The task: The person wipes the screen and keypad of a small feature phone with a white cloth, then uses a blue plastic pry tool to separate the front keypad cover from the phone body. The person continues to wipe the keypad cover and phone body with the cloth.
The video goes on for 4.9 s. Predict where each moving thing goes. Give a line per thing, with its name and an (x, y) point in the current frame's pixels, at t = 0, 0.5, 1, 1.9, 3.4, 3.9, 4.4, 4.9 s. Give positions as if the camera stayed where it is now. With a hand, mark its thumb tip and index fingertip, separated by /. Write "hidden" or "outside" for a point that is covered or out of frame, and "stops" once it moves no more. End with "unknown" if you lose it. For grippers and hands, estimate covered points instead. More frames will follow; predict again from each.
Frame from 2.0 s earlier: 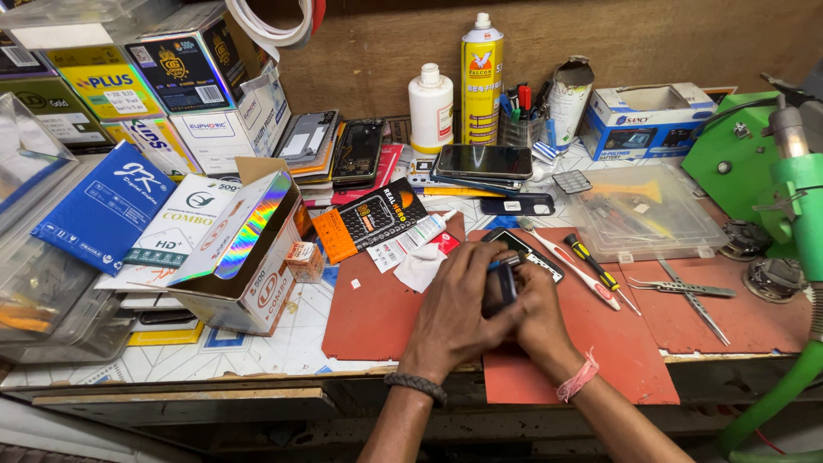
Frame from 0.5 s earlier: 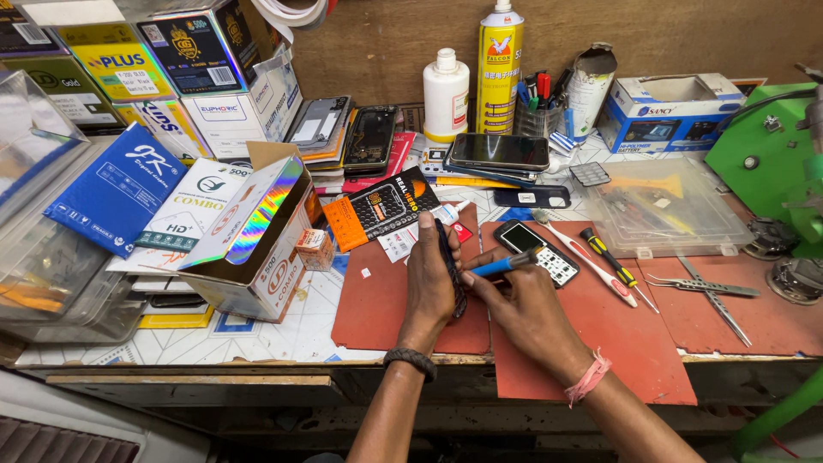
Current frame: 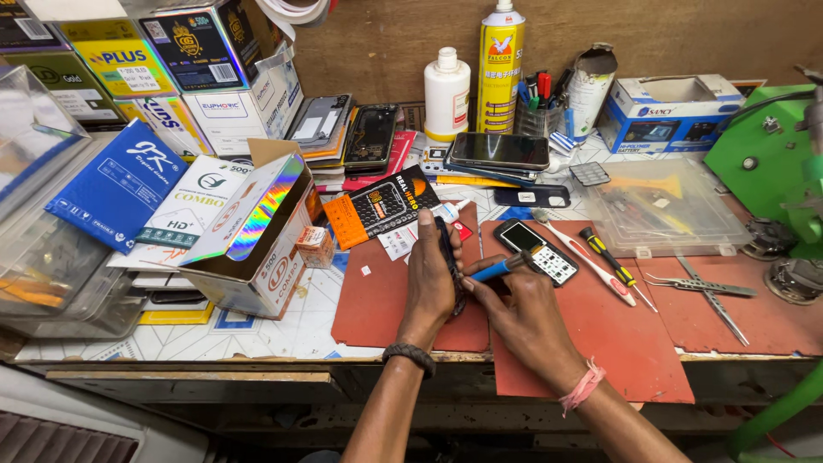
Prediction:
blue pry tool: (496, 269) (503, 275) (505, 277) (489, 291) (494, 261) (502, 259) stops
right hand: (471, 284)/(472, 272) (475, 293)/(478, 293) (478, 288)/(479, 287) (471, 296)/(475, 279) (463, 272)/(465, 270) (469, 271)/(470, 271) (468, 276)/(473, 281) (471, 278)/(481, 288)

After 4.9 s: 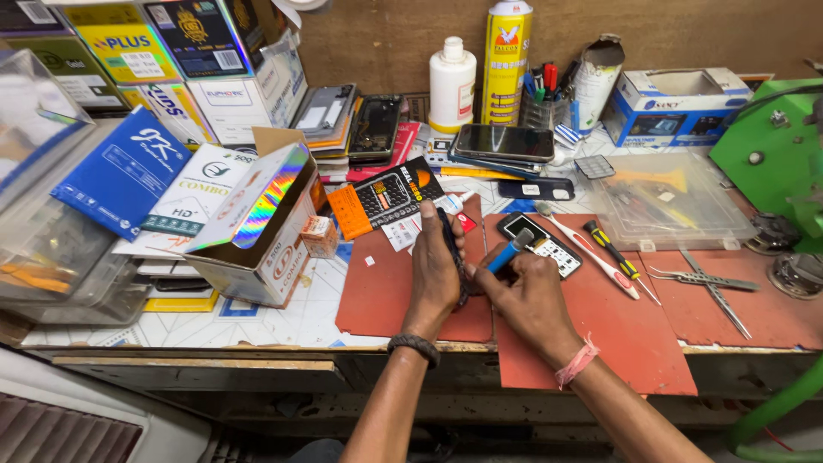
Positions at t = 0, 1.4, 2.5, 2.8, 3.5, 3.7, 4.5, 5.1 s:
dark phone front cover: (453, 257) (449, 251) (452, 255) (452, 255) (449, 253) (448, 253) (469, 251) (494, 238)
blue pry tool: (505, 255) (505, 251) (511, 255) (512, 254) (515, 248) (512, 252) (597, 178) (560, 209)
left hand: (418, 206)/(457, 241) (415, 203)/(454, 234) (417, 207)/(453, 239) (414, 207)/(453, 236) (410, 209)/(458, 233) (410, 208)/(455, 232) (424, 205)/(468, 220) (479, 222)/(487, 212)
right hand: (472, 267)/(483, 278) (468, 262)/(472, 263) (471, 262)/(472, 267) (469, 261)/(470, 265) (473, 256)/(474, 264) (473, 258)/(475, 270) (614, 195)/(624, 172) (502, 248)/(502, 241)

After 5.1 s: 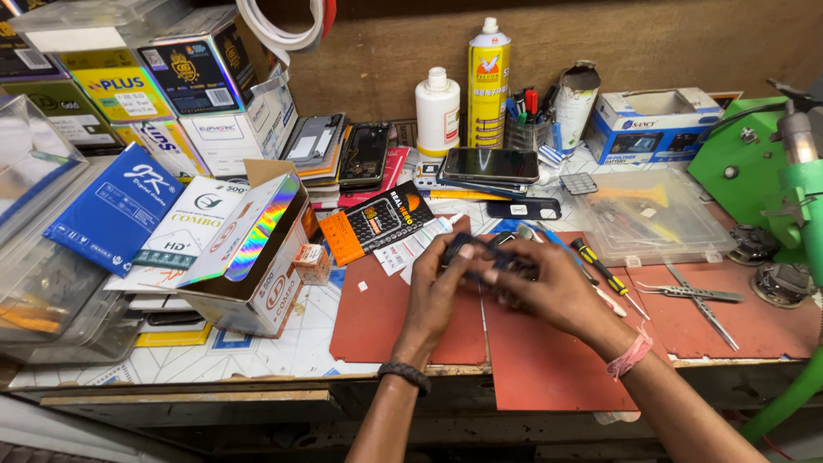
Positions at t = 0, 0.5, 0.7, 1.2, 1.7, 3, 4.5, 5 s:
dark phone front cover: (484, 264) (515, 258) (532, 239) (521, 261) (522, 262) (522, 265) (512, 260) (629, 235)
left hand: (468, 248)/(475, 238) (470, 274)/(484, 253) (469, 270)/(478, 249) (467, 272)/(476, 249) (468, 274)/(474, 249) (478, 272)/(478, 252) (477, 244)/(479, 247) (463, 231)/(453, 214)
right hand: (491, 273)/(492, 265) (538, 270)/(525, 241) (527, 261)/(542, 218) (512, 275)/(533, 237) (508, 277)/(531, 239) (508, 278)/(531, 250) (508, 272)/(525, 234) (647, 239)/(614, 228)

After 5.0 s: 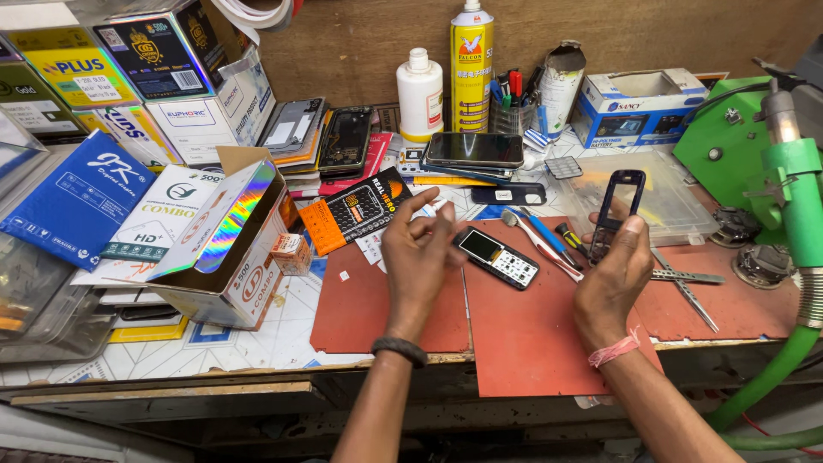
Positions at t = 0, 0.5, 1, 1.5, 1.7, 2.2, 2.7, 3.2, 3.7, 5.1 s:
dark phone front cover: (616, 216) (497, 250) (493, 251) (644, 208) (631, 205) (567, 196) (580, 199) (560, 201) (619, 203) (490, 292)
rubber phone keypad: (563, 167) (563, 167) (563, 167) (563, 167) (563, 167) (563, 167) (563, 167) (563, 167) (563, 167) (403, 192)
left hand: (448, 215)/(437, 198) (410, 237)/(400, 215) (425, 255)/(428, 239) (395, 233)/(396, 222) (455, 256)/(461, 250) (394, 248)/(385, 225) (402, 249)/(393, 217) (371, 237)/(380, 216) (504, 204)/(523, 177) (397, 198)/(404, 200)
right hand: (634, 219)/(600, 209) (511, 237)/(512, 220) (486, 264)/(496, 232) (643, 221)/(630, 195) (631, 219)/(613, 201) (570, 221)/(567, 207) (585, 216)/(572, 209) (560, 218)/(555, 212) (617, 212)/(605, 203) (495, 274)/(489, 264)

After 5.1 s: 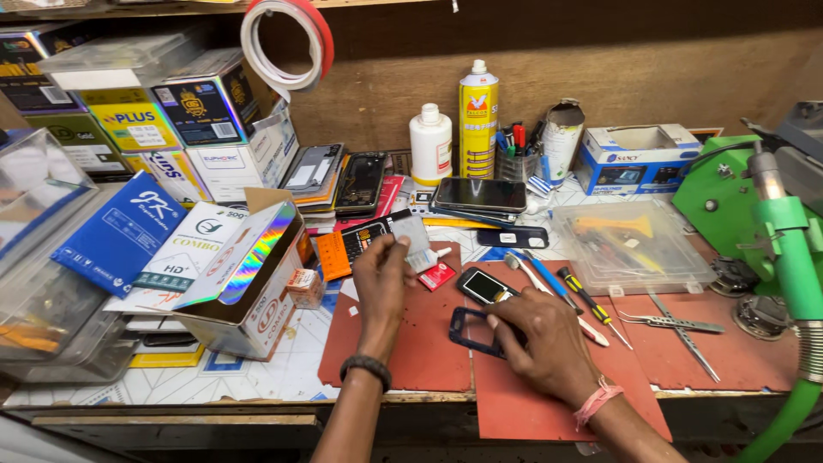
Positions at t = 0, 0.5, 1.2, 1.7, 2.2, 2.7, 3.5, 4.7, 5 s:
white cloth: (351, 288) (351, 288) (510, 259) (524, 277) (517, 288) (523, 289) (524, 280) (536, 284) (505, 276)
rubber phone keypad: (410, 235) (507, 280) (512, 281) (524, 293) hidden hidden hidden (551, 287) (539, 283)
left hand: (404, 242)/(411, 243) (464, 291)/(454, 278) (496, 266)/(491, 257) (513, 278)/(510, 275) (511, 291)/(511, 281) (512, 293)/(510, 285) (508, 288)/(510, 278) (535, 295)/(530, 282) (508, 277)/(507, 271)
right hand: (494, 317)/(489, 307) (517, 283)/(525, 281) (535, 280)/(519, 265) (536, 282)/(520, 268) (536, 284)/(522, 268) (534, 286)/(518, 273) (535, 283)/(519, 272) (556, 274)/(522, 260) (566, 264)/(522, 262)

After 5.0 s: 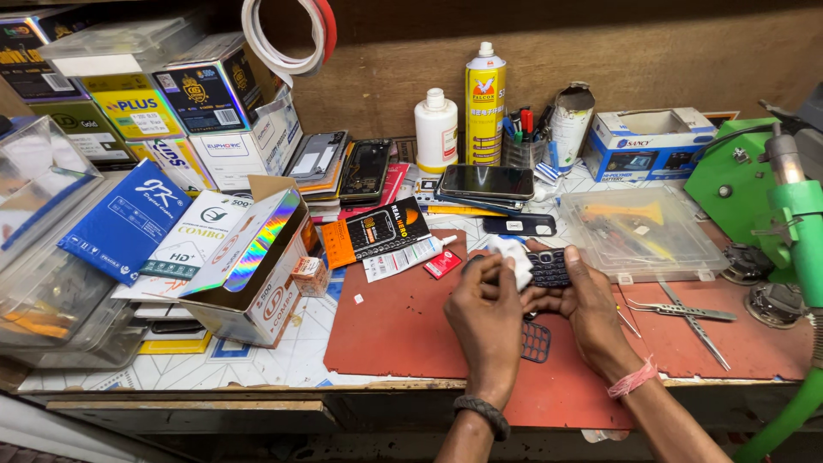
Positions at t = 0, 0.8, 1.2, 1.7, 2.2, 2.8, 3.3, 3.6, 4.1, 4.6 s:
feature phone body: (517, 304) (517, 304) (517, 304) (517, 304) (517, 304) (498, 284) (495, 281) (496, 282) stops
white cloth: (513, 261) (550, 271) (533, 259) (493, 240) (410, 238) (384, 243) stops
rubber phone keypad: (548, 269) (568, 287) (556, 271) (551, 271) (550, 267) (520, 293) (519, 293) (519, 294) (515, 294) (522, 297)
left hand: (517, 263)/(515, 257) (553, 294)/(555, 279) (534, 278)/(534, 266) (485, 242)/(492, 238) (422, 244)/(406, 216) (458, 280)/(472, 263) (467, 289)/(473, 270) (470, 293)/(471, 270) (466, 287)/(469, 269) (470, 292)/(470, 282)
right hand: (576, 249)/(531, 249) (578, 258)/(542, 260) (576, 256)/(545, 262) (571, 255)/(538, 257) (555, 264)/(545, 259) (526, 277)/(525, 265) (514, 286)/(520, 276) (517, 282)/(523, 273) (534, 286)/(532, 276) (574, 264)/(569, 256)

